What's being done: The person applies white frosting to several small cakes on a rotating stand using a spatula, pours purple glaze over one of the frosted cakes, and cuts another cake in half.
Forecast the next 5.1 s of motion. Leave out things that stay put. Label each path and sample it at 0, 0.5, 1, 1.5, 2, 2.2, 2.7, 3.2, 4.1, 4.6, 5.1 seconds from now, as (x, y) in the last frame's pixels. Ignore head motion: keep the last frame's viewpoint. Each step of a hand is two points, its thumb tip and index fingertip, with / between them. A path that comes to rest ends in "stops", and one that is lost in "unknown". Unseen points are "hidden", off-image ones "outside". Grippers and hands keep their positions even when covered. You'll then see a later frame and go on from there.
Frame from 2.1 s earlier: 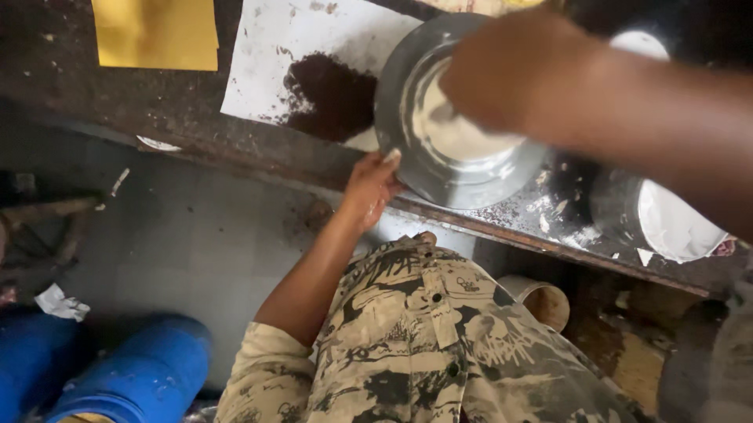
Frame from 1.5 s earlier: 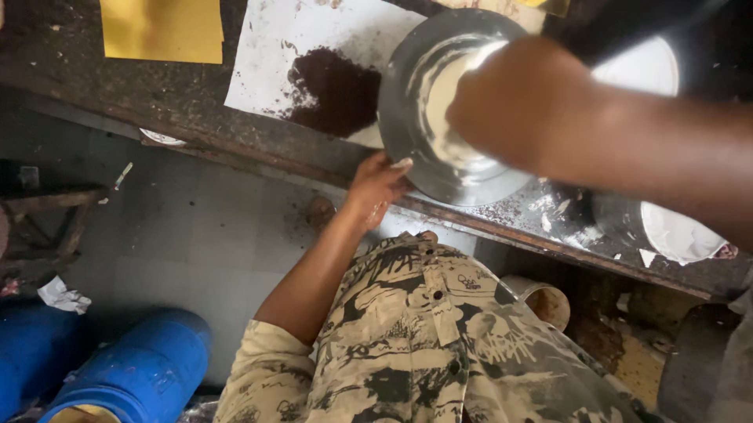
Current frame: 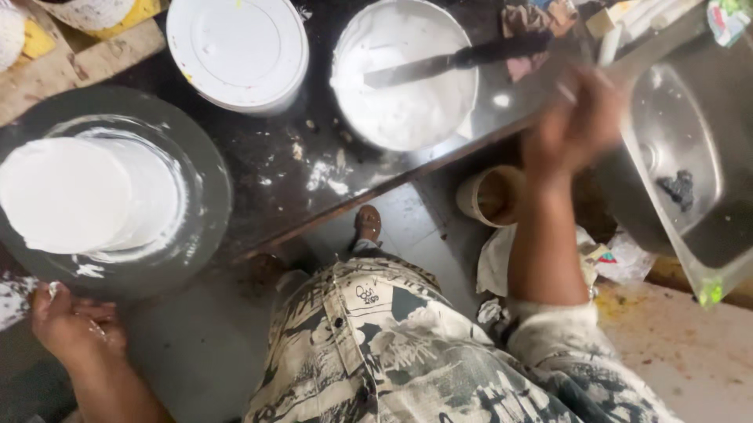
grey rotating cake stand: (112, 194) (112, 194) outside (85, 183) (87, 154) (47, 156) (107, 151) (95, 150) (98, 149) (125, 151) (108, 151)
white frosted cake: (85, 196) (85, 196) (15, 185) (86, 167) (86, 142) (51, 139) (95, 139) (89, 135) (105, 133) (124, 140) (115, 140)
small white plastic scraper: hidden (446, 105) (444, 153) (227, 129) (184, 132) (184, 135) (180, 149) (183, 145) (186, 144) (190, 150) (203, 201)
left hand: (60, 293)/(48, 280) (40, 305)/(38, 299) (8, 230)/(7, 222) (27, 153)/(34, 150) (180, 243)/(184, 237) (122, 235)/(134, 231) (217, 233)/(222, 234) (179, 230)/(188, 231) (168, 238)/(180, 225) (208, 232)/(218, 229) (199, 258)/(188, 237)
right hand: (553, 88)/(552, 81) (433, 123)/(442, 105) (437, 171)/(441, 168) (258, 145)/(255, 137) (216, 160)/(213, 149) (213, 166)/(208, 154) (204, 178)/(195, 161) (207, 177)/(198, 160) (213, 183)/(207, 170) (214, 182)/(208, 169) (240, 206)/(224, 194)

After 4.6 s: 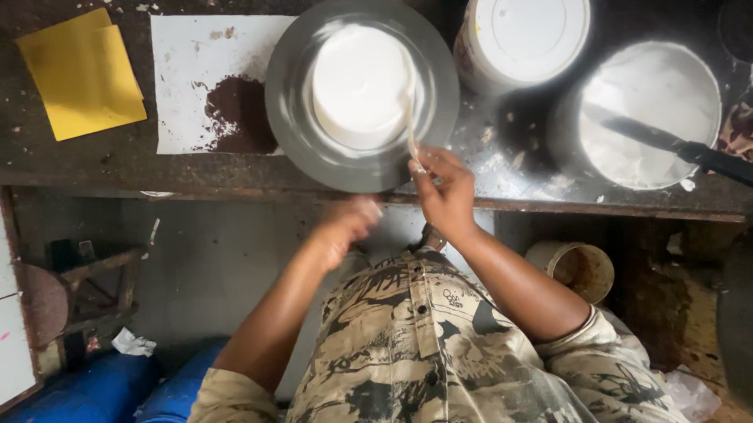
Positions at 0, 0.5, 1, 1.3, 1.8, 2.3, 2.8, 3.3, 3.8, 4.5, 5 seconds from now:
grey rotating cake stand: (361, 98) (371, 97) (368, 96) (354, 91) (386, 95) (379, 81) (419, 60) (393, 70) (401, 65) (391, 74) (394, 81)
white frosted cake: (361, 86) (374, 86) (369, 87) (355, 76) (391, 84) (379, 67) (431, 38) (393, 50) (403, 43) (393, 55) (398, 61)
small white plastic scraper: (411, 123) (393, 173) (604, 174) (516, 146) (432, 108) (421, 112) (420, 108) (416, 107) (417, 108) (420, 110) (409, 133)
left hand: (347, 189)/(354, 190) (330, 209)/(328, 184) (244, 134)/(258, 142) (248, 60)/(254, 54) (353, 205)/(358, 196) (256, 96)/(248, 95) (365, 195)/(361, 187) (332, 176)/(333, 168) (378, 198)/(375, 188) (379, 199)/(380, 192) (369, 212)/(371, 185)
right hand: (414, 162)/(413, 147) (420, 193)/(413, 176) (584, 206)/(586, 181) (520, 182)/(521, 166) (439, 137)/(440, 126) (420, 155)/(420, 139) (418, 158)/(416, 137) (416, 159)/(415, 138) (416, 157)/(415, 135) (418, 156)/(415, 134) (418, 172)/(415, 152)

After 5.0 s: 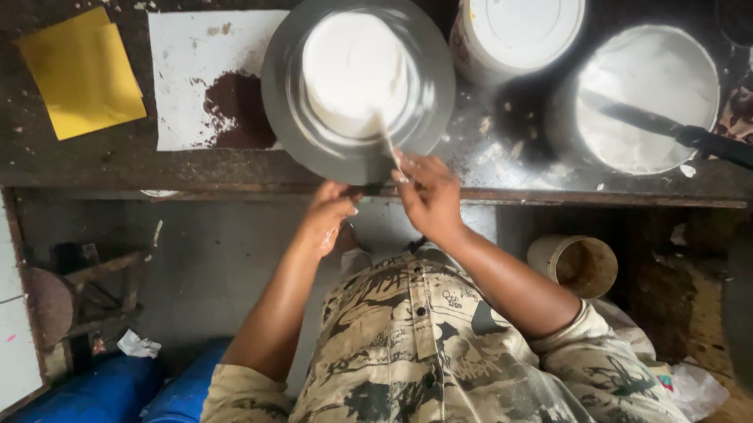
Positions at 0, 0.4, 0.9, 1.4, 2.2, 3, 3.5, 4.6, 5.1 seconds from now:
grey rotating cake stand: (358, 90) (239, 65) stops
white frosted cake: (354, 73) (224, 47) stops
long black-handled spatula: (675, 130) (675, 130) (675, 130) (675, 130) (738, 233) (606, 120) (714, 180) (750, 8) (480, 108)
small white plastic scraper: (387, 137) (503, 154) (515, 202) (596, 127) stops
left hand: (358, 214)/(360, 186) (356, 213)/(362, 192) (391, 195)/(404, 172) (457, 105)/(453, 97) (468, 76)/(453, 67) (465, 67)/(454, 58) (462, 70)/(456, 44) outside (529, 56)/outside
right hand: (402, 175)/(398, 154) (529, 204)/(526, 182) (544, 241)/(543, 228) (735, 162)/outside (724, 290)/(710, 244) (605, 210)/(613, 175) (631, 247)/(669, 222) (610, 119)/(625, 80) (471, 107)/(489, 68)

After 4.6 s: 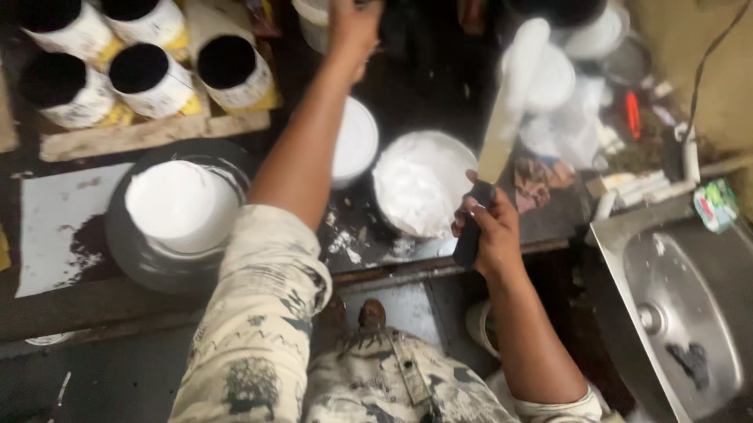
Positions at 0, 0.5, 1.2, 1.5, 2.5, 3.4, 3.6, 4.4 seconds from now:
grey rotating cake stand: (186, 217) (186, 217) (186, 217) (186, 217) (221, 209) (193, 210) stops
white frosted cake: (179, 207) (179, 207) (179, 207) (179, 207) (219, 201) (187, 205) stops
long black-handled spatula: (499, 141) (321, 239) (11, 409) (58, 216) (210, 202) (225, 193) (296, 196) (304, 185)
crumpled black cloth: (406, 29) (193, 207) outside outside outside stops
left hand: outside (386, 185)/(341, 133) outside outside (183, 262)/(169, 245) (311, 300)/(319, 278) (313, 289)/(316, 283) (285, 272)/(300, 271)
right hand: (468, 207)/(469, 179) (361, 221)/(366, 194) (246, 334)/(211, 332) (295, 243)/(289, 233) (348, 240)/(338, 213) (299, 229)/(293, 221) (363, 236)/(363, 226) (343, 241)/(352, 220)

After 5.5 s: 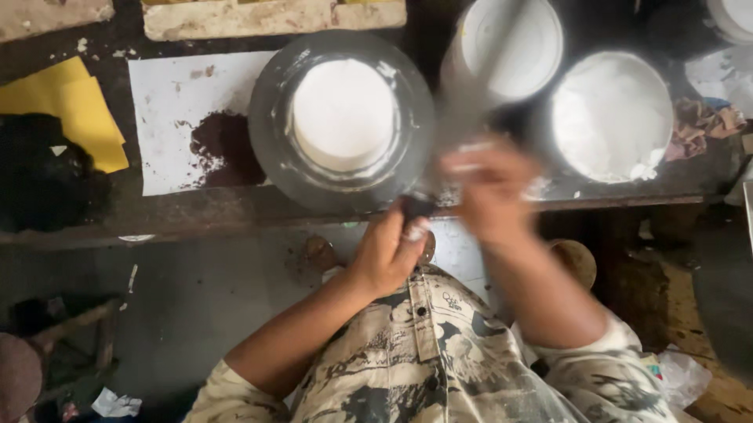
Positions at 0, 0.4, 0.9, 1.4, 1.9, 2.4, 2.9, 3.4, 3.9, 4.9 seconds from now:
grey rotating cake stand: (341, 122) (341, 122) (343, 110) (319, 115) (319, 118) (319, 118) (330, 108) (329, 109) (318, 112) (335, 111)
white frosted cake: (342, 114) (342, 114) (342, 98) (318, 103) (316, 106) (316, 106) (333, 94) (334, 97) (319, 99) (342, 102)
long black-handled spatula: (468, 112) (438, 134) (447, 88) (393, 103) (463, 181) (439, 112) (413, 84) (354, 120) (528, 227) (422, 80)
left hand: (417, 222)/(421, 215) (395, 211)/(387, 221) (323, 182)/(331, 178) (299, 191)/(296, 181) (426, 235)/(431, 224) (395, 211)/(394, 212) (299, 190)/(298, 181) (298, 190)/(301, 182) (440, 253)/(441, 240) (321, 194)/(326, 192)
right hand: (446, 167)/(438, 166) (576, 183)/(578, 150) (469, 163)/(474, 157) (423, 163)/(426, 152) (460, 171)/(453, 164) (481, 178)/(490, 142) (447, 160)/(446, 146) (403, 175)/(400, 168) (568, 148)/(565, 130) (446, 148)/(452, 140)

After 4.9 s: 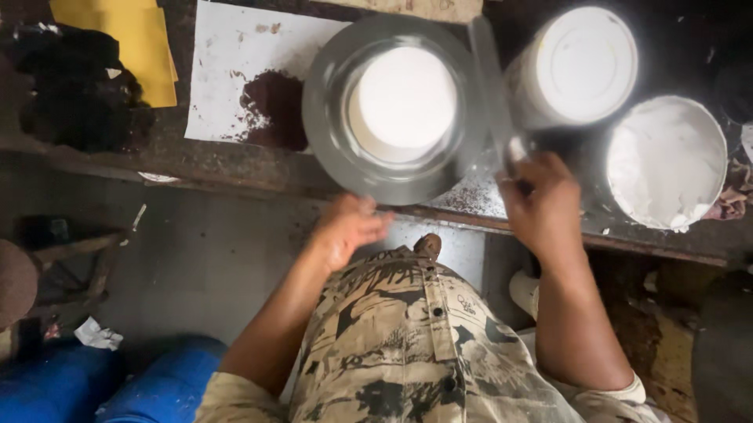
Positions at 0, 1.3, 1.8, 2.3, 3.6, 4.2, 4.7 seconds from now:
long black-handled spatula: (495, 100) (505, 246) (551, 143) (591, 201) (630, 183) (619, 140) (476, 113)
white tub of purple glaze: (573, 69) (573, 69) (573, 69) (535, 66) (446, 62) outside outside
round white tub lid: (586, 63) (586, 63) (586, 63) (551, 57) outside stops
left hand: (360, 187)/(363, 185) (461, 255)/(454, 255) (481, 227)/(470, 235) (515, 69)/(477, 50) (416, 92)/(405, 99) outside outside
right hand: (503, 171)/(509, 165) (667, 176)/(651, 170) (555, 190)/(550, 167) (562, 219)/(593, 185) (640, 223)/(612, 203) (600, 191)/(611, 156) (491, 179)/(493, 139)

